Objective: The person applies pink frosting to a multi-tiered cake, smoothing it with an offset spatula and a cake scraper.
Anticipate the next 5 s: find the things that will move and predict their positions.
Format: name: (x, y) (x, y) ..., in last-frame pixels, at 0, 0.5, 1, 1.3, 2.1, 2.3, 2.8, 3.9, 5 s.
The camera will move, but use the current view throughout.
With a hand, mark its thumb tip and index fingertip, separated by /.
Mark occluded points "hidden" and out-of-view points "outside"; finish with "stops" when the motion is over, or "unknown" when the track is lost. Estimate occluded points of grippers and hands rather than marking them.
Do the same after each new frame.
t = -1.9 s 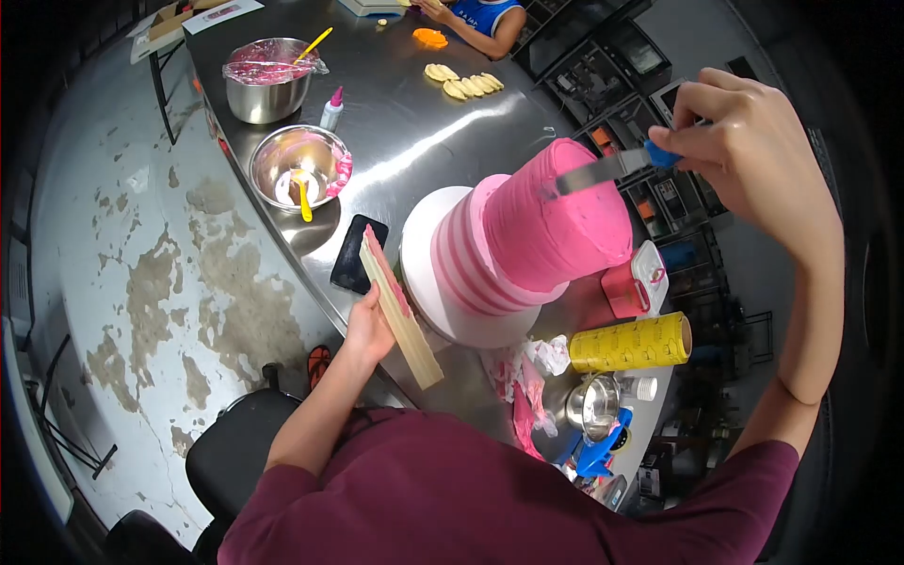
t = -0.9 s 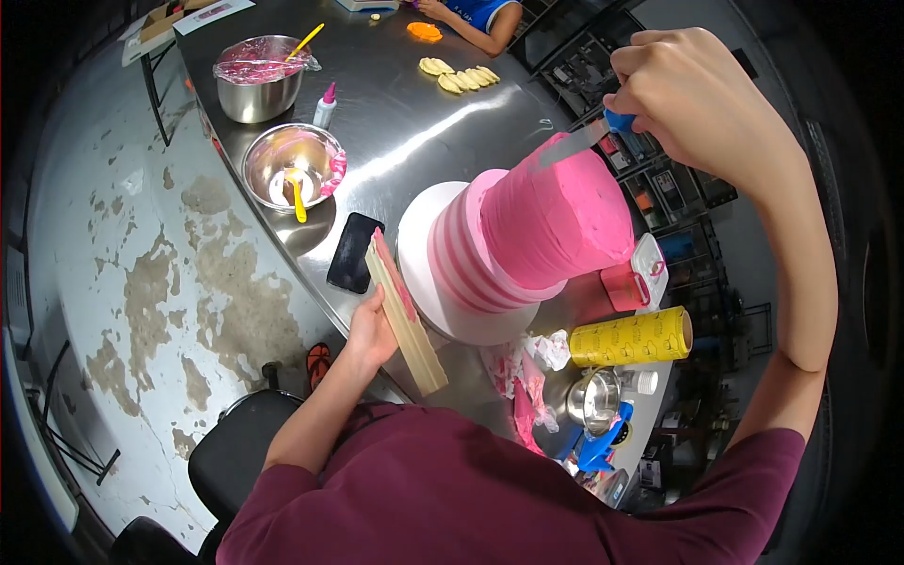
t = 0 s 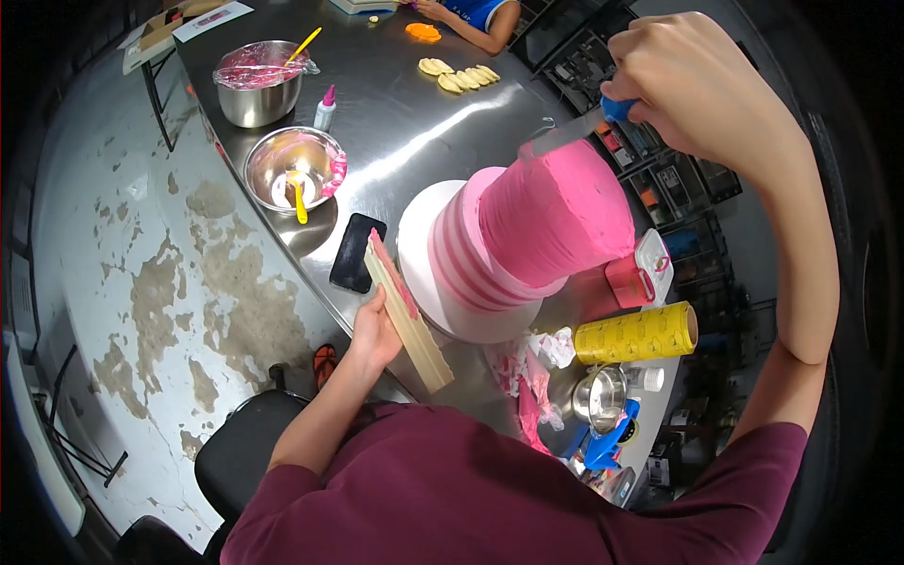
offset spatula with blue handle: (588, 123) (625, 192) (645, 211) (650, 226) (679, 240) (706, 268) (616, 369) (585, 380) (571, 379)
cream plastic cake scraper: (407, 315) (396, 299) (412, 330) (403, 317) (421, 339) (419, 340) (418, 347) (405, 329) (428, 356)
left hand: (378, 283)/(399, 287) (366, 272)/(390, 271) (385, 301)/(409, 304) (379, 289)/(402, 291) (401, 311)/(423, 306) (402, 315)/(423, 307) (406, 328)/(423, 315) (394, 311)/(408, 299) (415, 338)/(427, 325)
right hand: (643, 104)/(634, 89) (684, 166)/(664, 150) (697, 190)/(685, 180) (707, 208)/(699, 192) (739, 247)/(744, 233) (752, 290)/(753, 273) (611, 391)/(606, 384) (570, 395)/(573, 389) (557, 394)/(562, 391)

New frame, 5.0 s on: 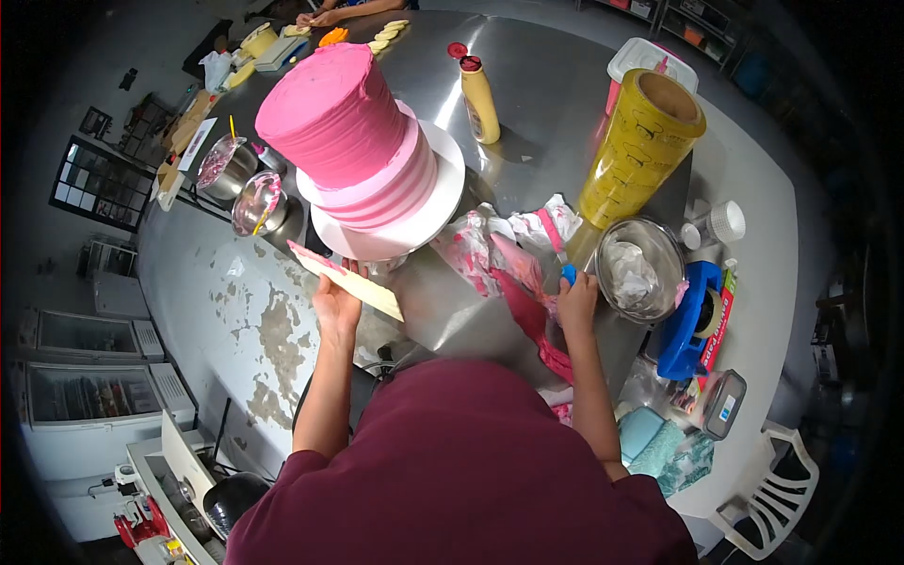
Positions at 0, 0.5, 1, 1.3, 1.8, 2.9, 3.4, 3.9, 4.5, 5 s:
offset spatula with blue handle: (561, 254) (552, 256) (495, 277) stops
cream plastic cake scraper: (349, 282) (374, 296) (428, 287) (528, 308) (599, 274) (538, 208) (562, 220) (533, 211) (483, 158) (434, 83)
left hand: (321, 272)/(336, 258) (330, 292)/(344, 271) (399, 292)/(407, 285) (495, 317)/(503, 324) (451, 292)/(449, 286) (477, 242)/(478, 237) (465, 266)/(467, 255) (456, 286)/(468, 296) (384, 298)/(385, 299) (335, 262)/(341, 250)
right hand: (564, 280)/(576, 275) (563, 283)/(572, 264) (487, 332)/(483, 324) (517, 324)/(519, 307) (582, 289)/(582, 280) (519, 224)/(534, 213) (558, 235)/(560, 233) (484, 254)/(504, 232) (442, 202)/(459, 192) (400, 159)/(419, 144)

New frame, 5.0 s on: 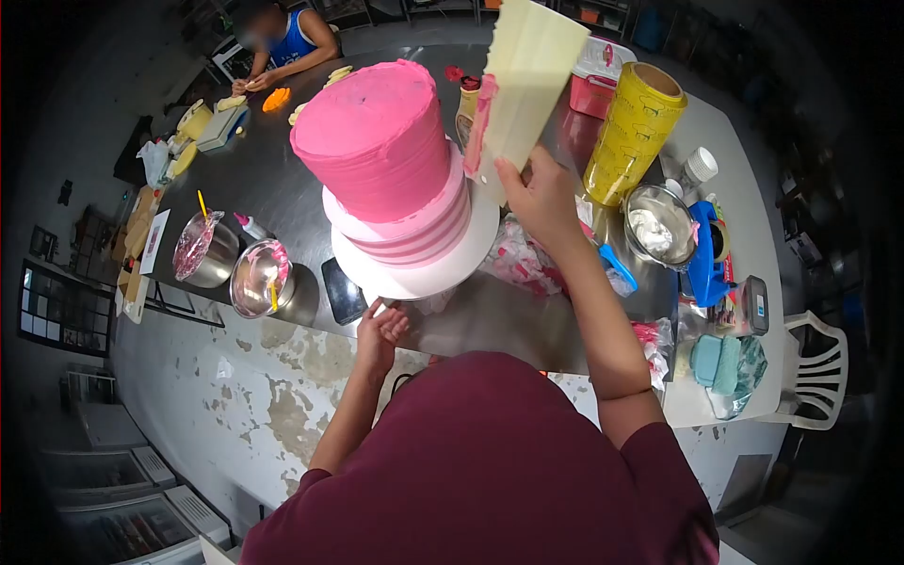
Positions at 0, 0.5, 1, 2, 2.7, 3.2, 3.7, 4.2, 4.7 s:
cream plastic cake scraper: (523, 88) (490, 90) (484, 92) (502, 99) (489, 95) (493, 92) (481, 90) stops
left hand: (389, 310)/(385, 298) (378, 295)/(373, 289) (378, 294)/(372, 290) (378, 294)/(374, 289) (384, 297)/(370, 287) (387, 297)/(368, 288) (395, 297)/(368, 288) stops
right hand: (500, 162)/(510, 148) (484, 164)/(492, 150) (475, 163)/(484, 141) (487, 161)/(495, 146) (479, 164)/(490, 150) (480, 157)/(486, 148) (473, 166)/(481, 148) (466, 164)/(476, 153) (464, 166)/(475, 153)

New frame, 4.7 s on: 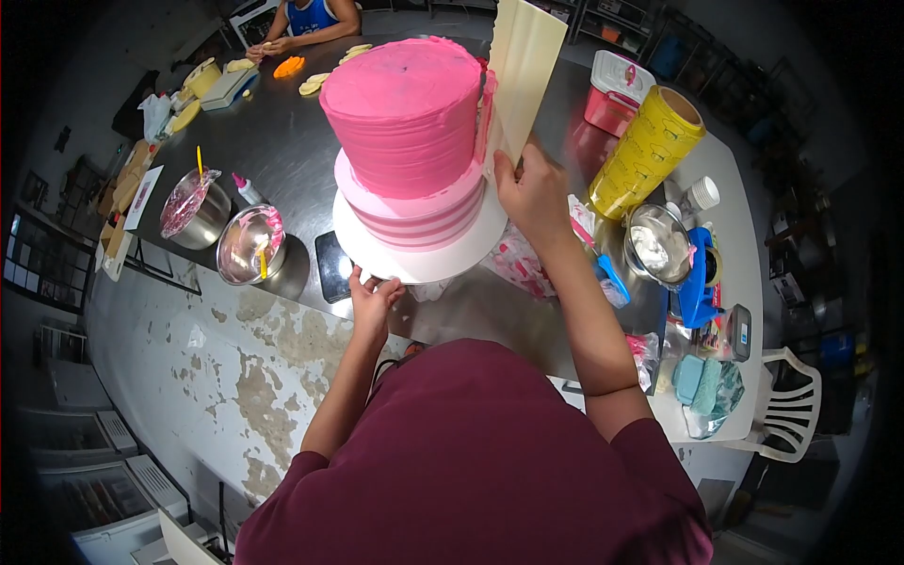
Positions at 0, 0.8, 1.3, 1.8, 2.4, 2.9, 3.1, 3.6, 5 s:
left hand: (394, 280)/(363, 264) (397, 281)/(367, 265) (404, 284)/(375, 266) (397, 284)/(373, 267) (400, 290)/(379, 270) (385, 280)/(361, 264) (389, 281)/(364, 268) (398, 287)/(382, 268) (402, 288)/(384, 269)
right hand: (497, 153)/(509, 143) (495, 154)/(507, 144) (498, 160)/(511, 149) (500, 160)/(510, 129) (496, 158)/(506, 145) (496, 157)/(504, 146) (493, 156)/(503, 144) (489, 150)/(500, 138) (487, 154)/(496, 127)

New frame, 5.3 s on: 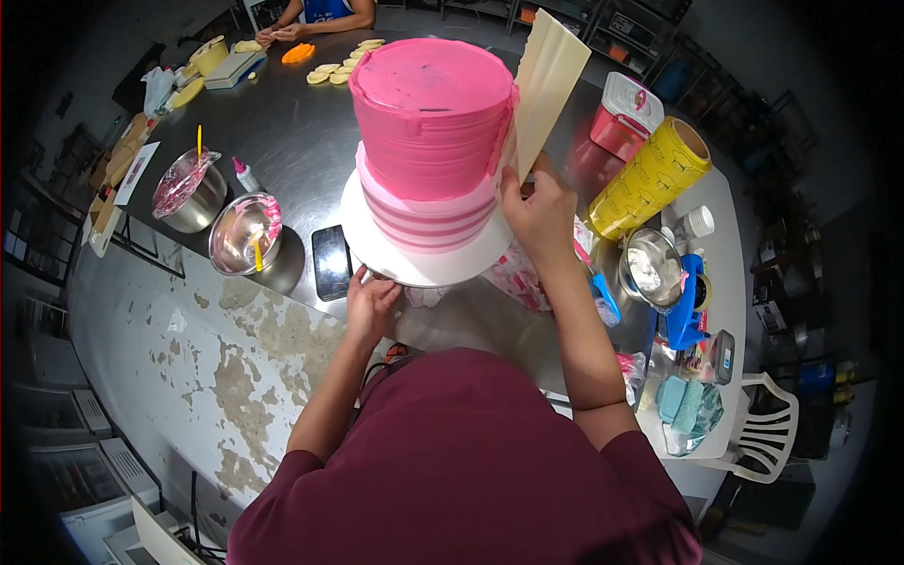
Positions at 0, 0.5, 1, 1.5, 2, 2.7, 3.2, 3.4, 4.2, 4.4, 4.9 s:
left hand: (387, 283)/(366, 264) (395, 289)/(375, 269) (378, 277)/(360, 260) (399, 292)/(392, 270) (381, 278)/(364, 263) (374, 277)/(356, 262) (395, 289)/(387, 270) (391, 282)/(381, 265) (381, 284)/(372, 265) (397, 289)/(394, 269) (378, 282)/(366, 263)
right hand: (512, 171)/(521, 149) (509, 171)/(516, 154) (505, 170)/(512, 153) (501, 169)/(510, 155) (505, 172)/(512, 150) (504, 174)/(515, 149) (508, 176)/(514, 152) (509, 176)/(514, 154) (512, 177)/(518, 154) (510, 175)/(518, 161) (510, 176)/(520, 168)

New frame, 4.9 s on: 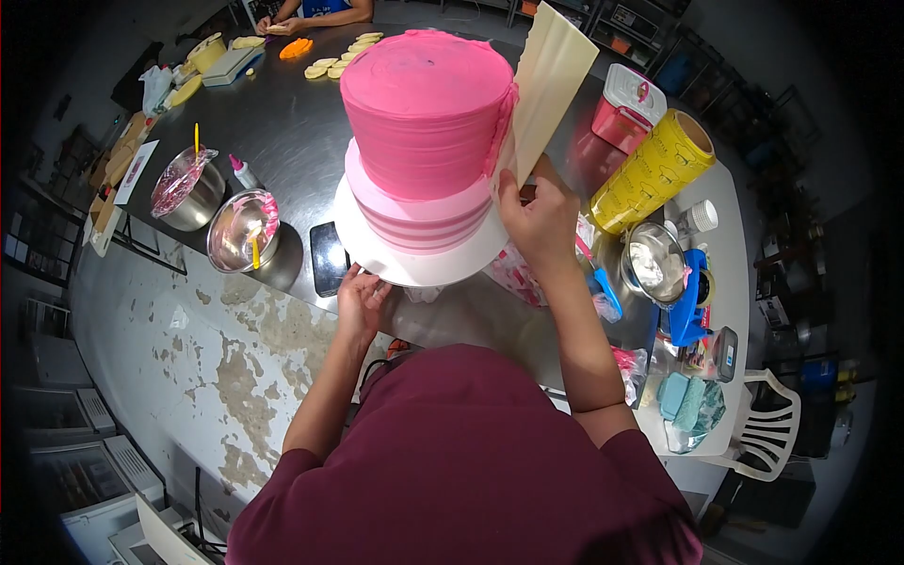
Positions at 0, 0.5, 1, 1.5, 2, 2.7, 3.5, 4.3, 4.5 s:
left hand: (375, 278)/(363, 259) (409, 300)/(409, 277) (387, 281)/(376, 260) (397, 295)/(393, 270) (398, 290)/(396, 269) (381, 279)/(377, 258) (378, 278)/(377, 257) (378, 277)/(379, 261) (393, 289)/(394, 281)

